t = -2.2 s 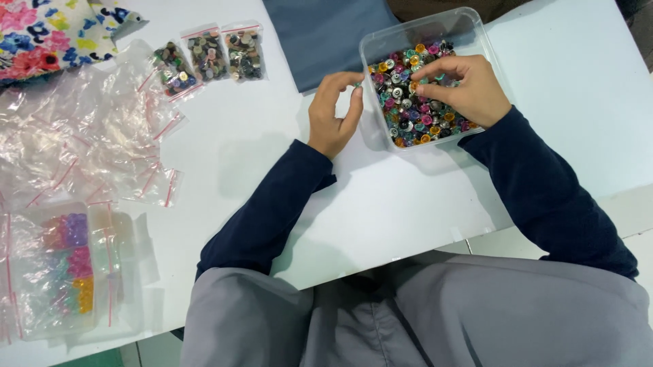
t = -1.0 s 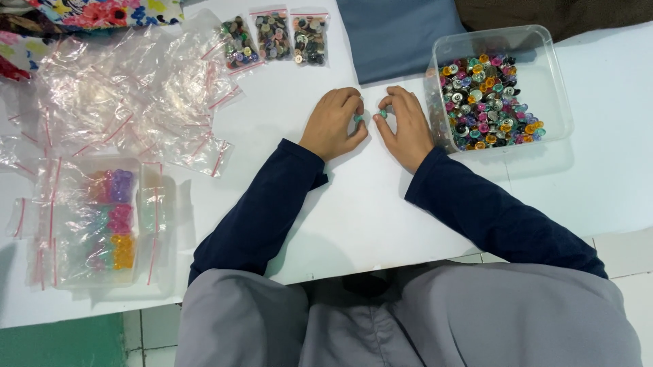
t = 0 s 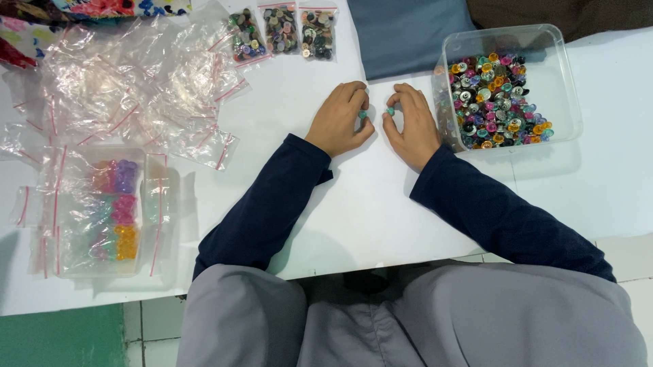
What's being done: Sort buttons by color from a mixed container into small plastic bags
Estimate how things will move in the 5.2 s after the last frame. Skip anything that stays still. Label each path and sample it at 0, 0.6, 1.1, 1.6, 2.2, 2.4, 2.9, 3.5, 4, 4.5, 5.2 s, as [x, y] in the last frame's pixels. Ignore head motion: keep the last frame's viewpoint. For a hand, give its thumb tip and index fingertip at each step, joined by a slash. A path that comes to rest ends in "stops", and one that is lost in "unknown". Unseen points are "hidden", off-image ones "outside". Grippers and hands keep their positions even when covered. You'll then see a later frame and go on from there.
left hand: [368, 118]/[364, 109] [412, 110]/[409, 90] [463, 106]/[475, 100] [448, 98]/[451, 104] [483, 85]/[491, 73] [484, 85]/[492, 71] [484, 81]/[500, 76] [496, 92]/[492, 90] [496, 84]/[483, 86] [479, 83]/[491, 71] [333, 120]/[330, 113]
right hand: [386, 113]/[390, 106] [424, 125]/[422, 106] [459, 143]/[468, 82] [473, 114]/[473, 83] [501, 97]/[487, 74] [505, 98]/[489, 73] [512, 82]/[488, 77] [515, 78]/[490, 87] [530, 57]/[501, 79] [499, 77]/[495, 87] [370, 116]/[369, 103]

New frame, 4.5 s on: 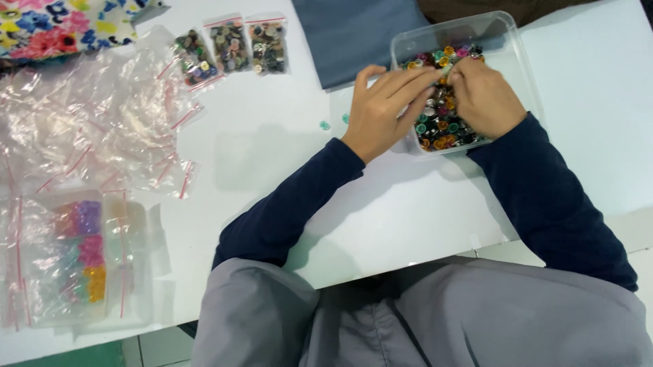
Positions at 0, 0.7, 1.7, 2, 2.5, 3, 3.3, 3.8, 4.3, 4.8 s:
teal button: hidden [332, 124] [301, 129] [300, 131] [300, 135] [300, 129] stops
left hand: [428, 86]/[437, 73] [293, 136]/[289, 129] [285, 133]/[281, 127] [286, 135]/[281, 131] [294, 140]/[285, 127] [300, 134]/[293, 127] [301, 135]/[296, 124] [300, 134]/[295, 125] [297, 141]/[289, 122] [284, 137]/[282, 129]
right hand: [455, 73]/[454, 83] [326, 130]/[322, 118] [302, 132]/[309, 124] [303, 132]/[309, 126] [315, 131]/[318, 119] [325, 126]/[329, 120] [327, 126]/[327, 115] [348, 118]/[340, 107] [328, 130]/[326, 115] [329, 123]/[328, 115]

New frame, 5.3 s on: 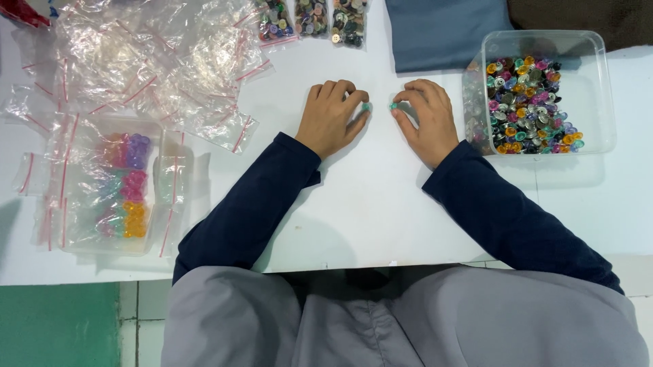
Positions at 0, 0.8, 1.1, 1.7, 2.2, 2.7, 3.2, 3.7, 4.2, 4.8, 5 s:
teal button: hidden hidden hidden hidden hidden [529, 91] [535, 84] [540, 81] hidden hidden hidden
left hand: [364, 112]/[363, 100] [382, 119]/[388, 95] [457, 100]/[461, 91] [477, 122]/[488, 109] [492, 97]/[498, 92] [524, 97]/[537, 79] [527, 90]/[546, 69] [538, 92]/[547, 64] [454, 104]/[472, 92] [397, 119]/[397, 115] [398, 117]/[394, 119]
right hand: [394, 109]/[396, 103] [402, 117]/[406, 89] [477, 107]/[492, 60] [487, 143]/[497, 85] [522, 100]/[516, 81] [550, 99]/[528, 76] [537, 106]/[529, 75] [550, 83]/[536, 84] [534, 80]/[523, 76] [412, 118]/[416, 113] [416, 117]/[419, 114]

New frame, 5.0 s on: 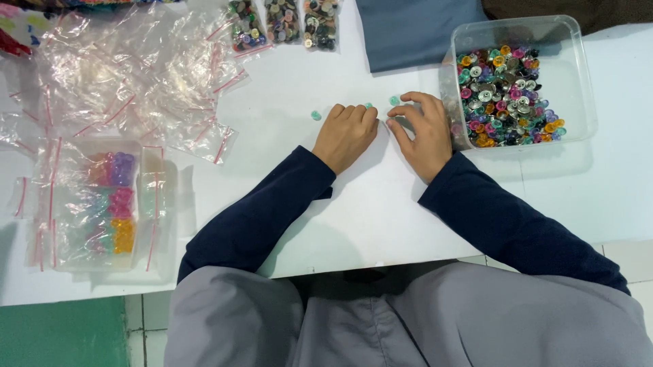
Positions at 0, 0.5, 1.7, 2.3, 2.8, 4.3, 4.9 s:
teal button: hidden hidden hidden hidden hidden [503, 91] [517, 75]
left hand: [374, 119]/[369, 122] [372, 119]/[376, 108] [370, 119]/[380, 101] [376, 115]/[384, 97] [470, 112]/[474, 104] [476, 92]/[481, 88] [491, 85]/[507, 82]
right hand: [390, 119]/[393, 116] [388, 106]/[386, 91] [399, 112]/[389, 93] [401, 113]/[400, 81] [514, 95]/[495, 60] [509, 98]/[491, 80] [518, 80]/[504, 65]

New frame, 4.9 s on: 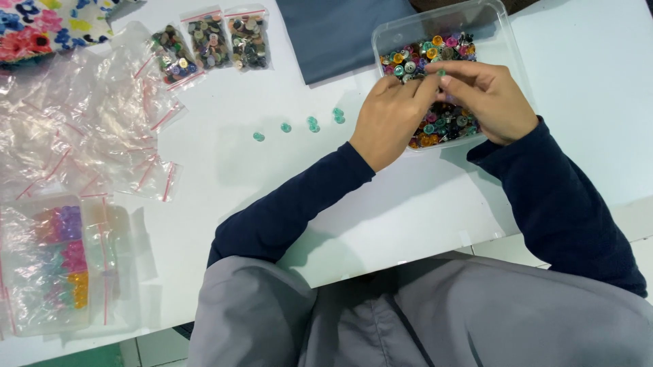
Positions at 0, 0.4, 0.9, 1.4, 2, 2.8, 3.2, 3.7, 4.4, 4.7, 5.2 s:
teal button: [442, 74] [374, 111] [299, 151] [288, 140] [285, 139] [290, 138] hidden hidden [296, 135] stops
left hand: [418, 88]/[430, 84] [362, 95]/[370, 82] [257, 140]/[252, 135] [264, 145]/[255, 145] [269, 147]/[263, 136] [267, 151]/[269, 139] [271, 151]/[268, 135] [269, 149]/[270, 138] [271, 150]/[269, 132] [269, 145]/[264, 127] [425, 125]/[422, 116]
right hand: [442, 80]/[428, 66] [436, 84]/[421, 72] [296, 157]/[294, 147] [281, 146]/[286, 136] [287, 144]/[273, 132] [290, 142]/[284, 135] [290, 143]/[276, 132] [292, 140]/[278, 131] [294, 144]/[282, 125] [314, 154]/[305, 137] [457, 115]/[439, 104]

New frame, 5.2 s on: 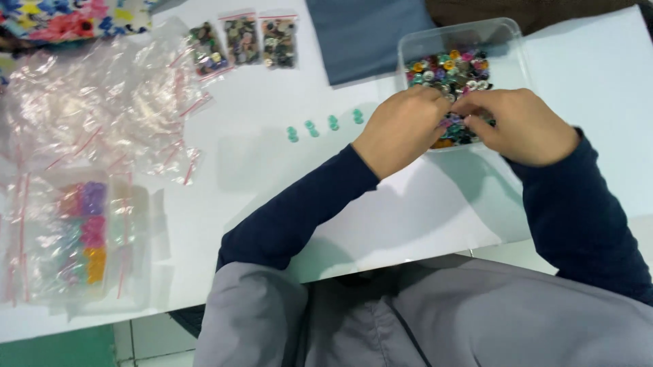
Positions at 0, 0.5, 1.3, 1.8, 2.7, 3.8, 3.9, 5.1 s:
teal button: hidden hidden hidden hidden [446, 84] [253, 143] [252, 144] hidden
teal button: hidden hidden hidden [471, 98] hidden [263, 139] [261, 140] hidden
left hand: [440, 127]/[438, 119] [430, 110]/[430, 113] [426, 87]/[433, 93] [422, 94]/[438, 91] [440, 91]/[439, 83] [262, 147]/[246, 140] [262, 151]/[243, 141] [199, 145]/[179, 140]
right hand: [470, 120]/[454, 110] [446, 141]/[449, 106] [471, 95]/[451, 85] [475, 102]/[453, 88] [470, 87]/[462, 78] [268, 144]/[258, 132] [266, 144]/[254, 131] [188, 124]/[170, 107]

